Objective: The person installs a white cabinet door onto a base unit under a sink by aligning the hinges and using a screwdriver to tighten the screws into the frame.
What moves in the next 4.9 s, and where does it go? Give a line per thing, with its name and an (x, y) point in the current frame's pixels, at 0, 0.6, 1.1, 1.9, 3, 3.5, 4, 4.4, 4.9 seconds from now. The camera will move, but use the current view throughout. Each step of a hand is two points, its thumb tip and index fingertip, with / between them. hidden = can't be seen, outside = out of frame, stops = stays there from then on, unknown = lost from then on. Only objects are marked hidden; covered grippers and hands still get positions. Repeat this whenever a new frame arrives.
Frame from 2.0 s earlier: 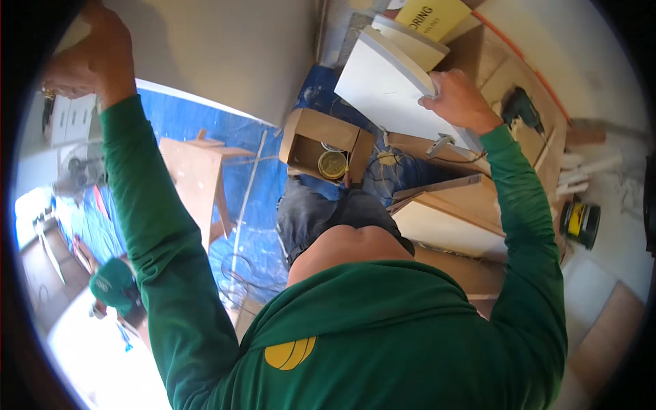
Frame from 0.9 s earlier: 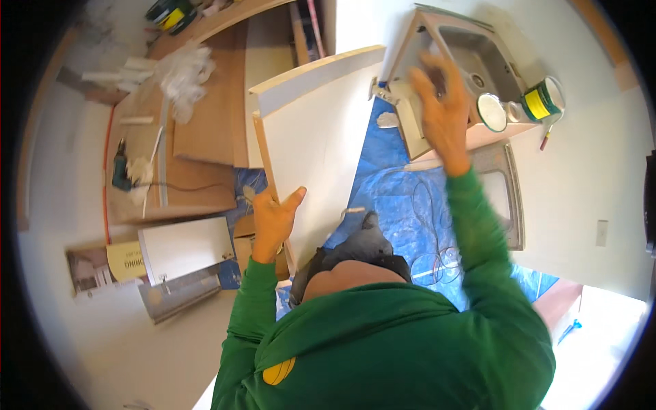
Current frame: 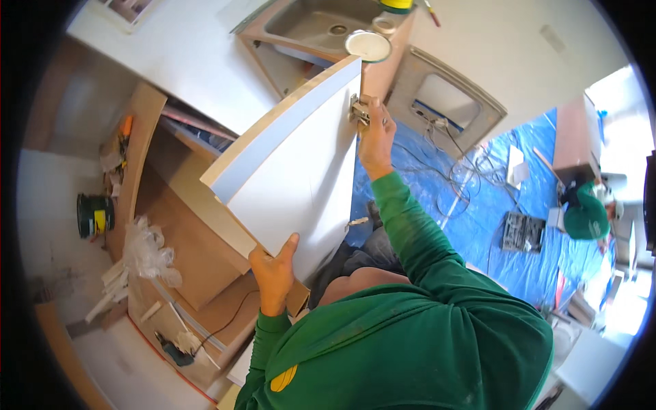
white hinged cabinet door with wood-grain front: (295, 169) (316, 197) (312, 195) (271, 151) (429, 234) (460, 246) (462, 242) (459, 239) (408, 188)
left hand: (294, 235)/(289, 236) (306, 249)/(297, 239) (290, 243)/(275, 222) (220, 247)/(216, 229) (401, 257)/(411, 242) (424, 286)/(457, 269) (443, 302)/(464, 276) (441, 307)/(458, 275) (370, 251)/(368, 232)
right hand: (374, 101)/(359, 101) (439, 116)/(419, 120) (428, 183)/(405, 195) (423, 175)/(395, 188) (473, 198)/(458, 207) (498, 201)/(482, 202) (498, 208)/(482, 206) (492, 205)/(477, 202) (460, 150)/(445, 142)

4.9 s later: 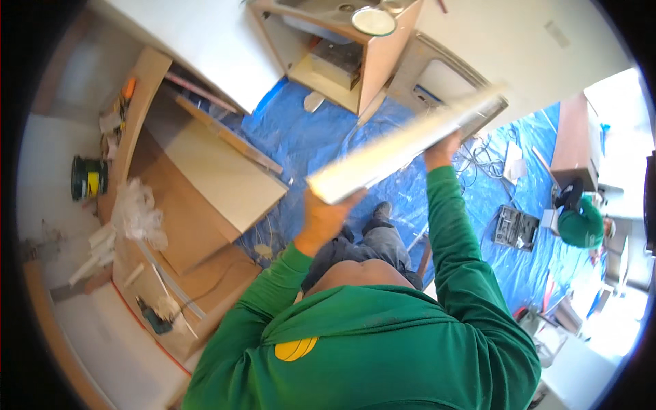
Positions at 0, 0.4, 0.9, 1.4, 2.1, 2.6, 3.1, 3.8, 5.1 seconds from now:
white hinged cabinet door with wood-grain front: (402, 146) (328, 117) (315, 100) (328, 75) (251, 44) (228, 51) (225, 51) (221, 31) (225, 44)
left hand: (358, 200)/(357, 179) (293, 145)/(284, 138) (260, 133)/(255, 121) (300, 82)/(296, 79) (222, 57)/(214, 58) (207, 68)/(204, 70) (205, 66)/(204, 70) (215, 54)/(209, 59) (204, 54)/(203, 60)
right hand: (456, 119)/(441, 111) (413, 95)/(397, 92) (397, 95)/(385, 94) (375, 209)/(379, 208) (355, 161)/(360, 156) (328, 140)/(330, 145) (405, 174)/(410, 178) (350, 70)/(356, 73) (390, 25)/(397, 28)

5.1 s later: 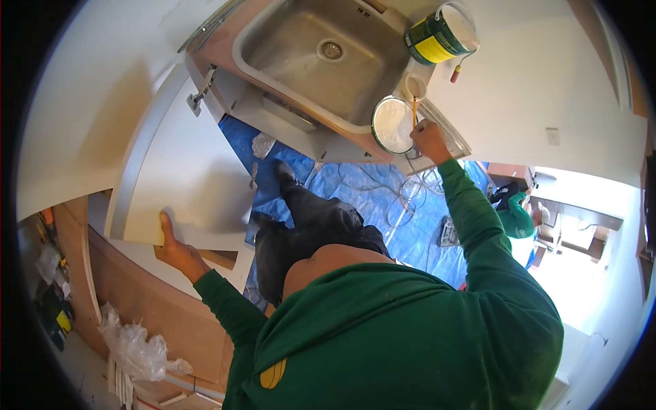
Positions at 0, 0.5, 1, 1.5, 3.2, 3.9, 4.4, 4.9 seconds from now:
white hinged cabinet door with wood-grain front: (184, 174) (185, 166) (176, 170) (181, 158) (176, 133) (181, 136) stops
thin yellow pencil: (415, 111) (418, 88) (411, 96) (411, 96) hidden hidden hidden hidden
left hand: (163, 213)/(160, 212) (167, 212)/(163, 210) (165, 209)/(159, 209) (171, 200)/(163, 200) (166, 165)/(161, 161) (169, 165)/(163, 162) (167, 164)/(162, 160) (172, 164)/(168, 161)
right hand: (414, 132)/(418, 132) (423, 98)/(433, 99) (351, 232)/(351, 229) (241, 159)/(247, 139) (208, 102)/(217, 93) (219, 68)/(217, 70) (221, 68)/(219, 71) (223, 64)/(219, 70)

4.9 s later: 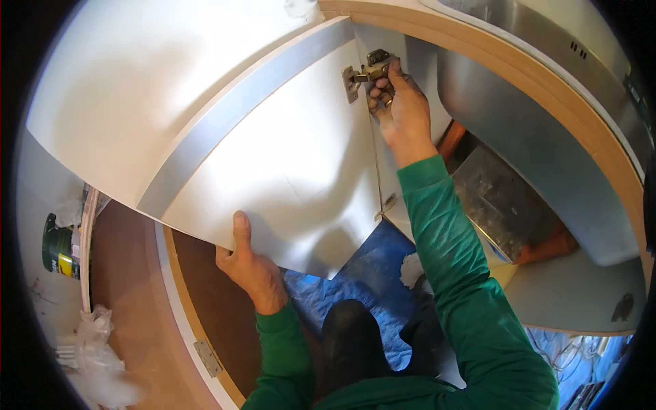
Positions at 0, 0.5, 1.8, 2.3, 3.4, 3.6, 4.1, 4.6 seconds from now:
white hinged cabinet door with wood-grain front: (282, 164) (281, 162) (291, 189) (275, 189) (274, 198) (273, 200) (266, 202) (260, 175)
left hand: (238, 215)/(238, 207) (238, 222)/(240, 215) (231, 221)/(230, 213) (233, 219)/(231, 212) (217, 220)/(204, 205) (214, 224)/(204, 208) (228, 241)/(222, 233) (241, 223)/(224, 213)
right hand: (396, 62)/(388, 77) (397, 65)/(389, 77) (396, 57)/(390, 71) (416, 117)/(405, 122) (390, 198)/(385, 208) stops

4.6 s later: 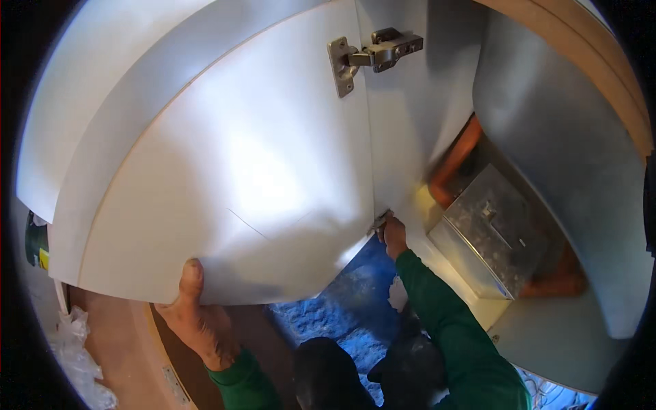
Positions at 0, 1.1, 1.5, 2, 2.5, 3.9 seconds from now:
white hinged cabinet door with wood-grain front: (231, 184) (240, 193) (236, 200) (229, 197) (240, 205) (245, 210)
left hand: (188, 266)/(172, 245) (211, 264)/(198, 246) (208, 271)/(195, 252) (205, 267)/(192, 248) (212, 267)/(200, 252) (225, 275)/(209, 258)
right hand: (389, 212)/(381, 222) (416, 59)/(387, 72) (414, 47)/(390, 67) (409, 49)/(383, 63) (417, 40)/(402, 59) outside/(428, 2)

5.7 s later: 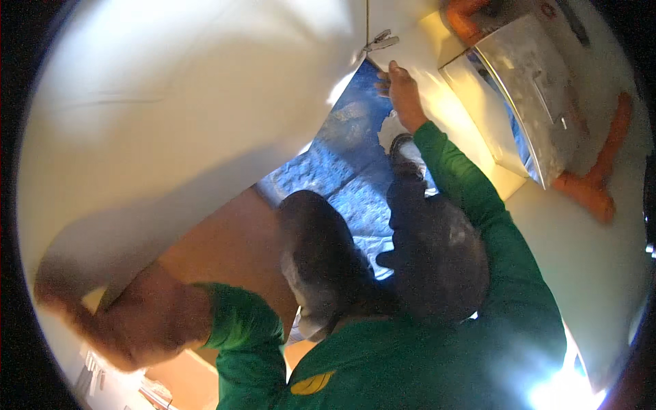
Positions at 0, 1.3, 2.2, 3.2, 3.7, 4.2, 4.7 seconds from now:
white hinged cabinet door with wood-grain front: (174, 113) (189, 121) (191, 122) (184, 126) (190, 123) (185, 134) (134, 66)
left hand: (71, 294)/(52, 256) (58, 326)/(49, 307) (208, 208)/(208, 182) (197, 203)/(200, 179) (211, 217)/(211, 185) (213, 203)/(217, 183) (240, 174)/(215, 162)
right hand: (392, 62)/(385, 68) (382, 39)/(374, 50) (385, 41)/(389, 39) (397, 36)/(393, 34) (390, 30)/(390, 30) (400, 38)/(396, 35) outside

